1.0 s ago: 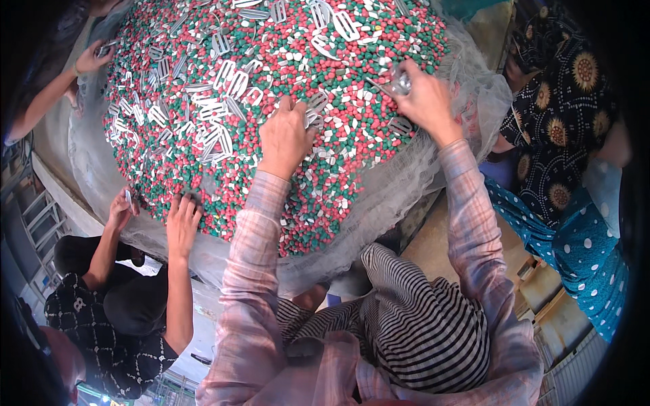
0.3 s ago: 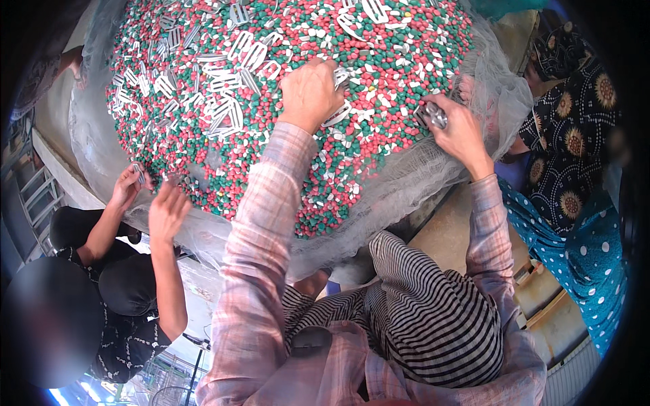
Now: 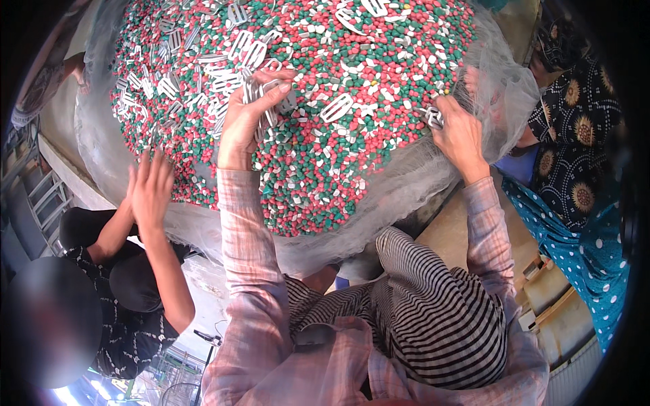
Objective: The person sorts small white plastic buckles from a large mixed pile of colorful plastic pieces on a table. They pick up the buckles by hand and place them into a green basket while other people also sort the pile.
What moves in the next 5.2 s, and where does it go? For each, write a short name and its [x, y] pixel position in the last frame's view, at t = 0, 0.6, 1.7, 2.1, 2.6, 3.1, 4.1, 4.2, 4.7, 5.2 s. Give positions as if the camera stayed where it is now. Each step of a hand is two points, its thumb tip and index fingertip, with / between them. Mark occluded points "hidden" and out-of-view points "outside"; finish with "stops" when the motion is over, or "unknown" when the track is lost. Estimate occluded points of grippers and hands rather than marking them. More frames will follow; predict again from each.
bunch of white buckles: [434, 118] [442, 82] hidden hidden hidden hidden hidden hidden hidden hidden
bunch of white buckles: [264, 104] [314, 117] hidden hidden hidden hidden hidden hidden hidden hidden
bunch of white buckles: hidden hidden hidden hidden hidden [234, 124] [329, 67] [285, 75] [260, 127] [242, 51]
white plastic buckle: [374, 6] [374, 6] [374, 6] [374, 6] [364, 95] [343, 62] hidden hidden hidden hidden
white plastic buckle: outside outside outside outside [318, 63] [332, 82] hidden hidden hidden hidden
left hand: [290, 85]/[285, 83] [330, 111]/[320, 100] [319, 106]/[311, 59] [365, 166]/[336, 95] [348, 128]/[291, 71] [247, 131]/[239, 101] [329, 72]/[327, 57] [290, 78]/[291, 77] [273, 123]/[258, 118] [239, 76]/[231, 46]
right hand: [439, 122]/[438, 105] [421, 90]/[416, 60] unknown

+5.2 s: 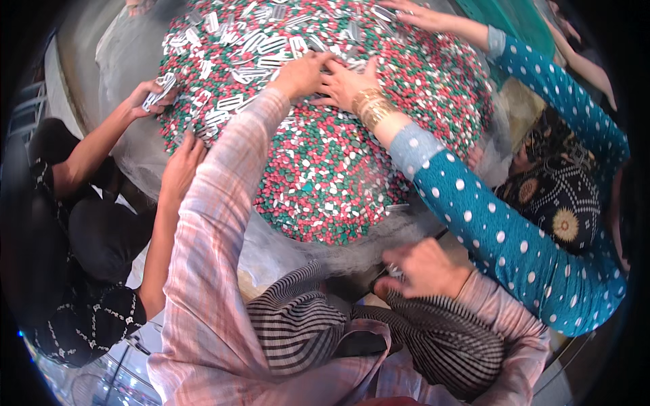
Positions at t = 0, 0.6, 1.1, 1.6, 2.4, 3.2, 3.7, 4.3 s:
bunch of white buckles: [323, 67] [294, 116] [268, 165] [253, 81] [255, 131] [287, 147] [281, 96] [241, 102]
bunch of white buckles: [394, 271] [341, 80] [322, 167] [297, 117] [377, 159] [362, 139] [297, 69] [335, 92]
left hand: [309, 85]/[315, 57] [283, 142]/[277, 123] [272, 148]/[279, 137] [257, 86]/[261, 69] [261, 96]/[274, 106] [297, 147]/[302, 136] [287, 107]/[268, 99] [247, 110]/[235, 97]
right hand: [387, 272]/[392, 257] [339, 79]/[342, 78] [320, 166]/[318, 162] [297, 125]/[302, 110] [360, 163]/[364, 162] [362, 139]/[360, 129] [286, 75]/[305, 72] [315, 94]/[328, 90]

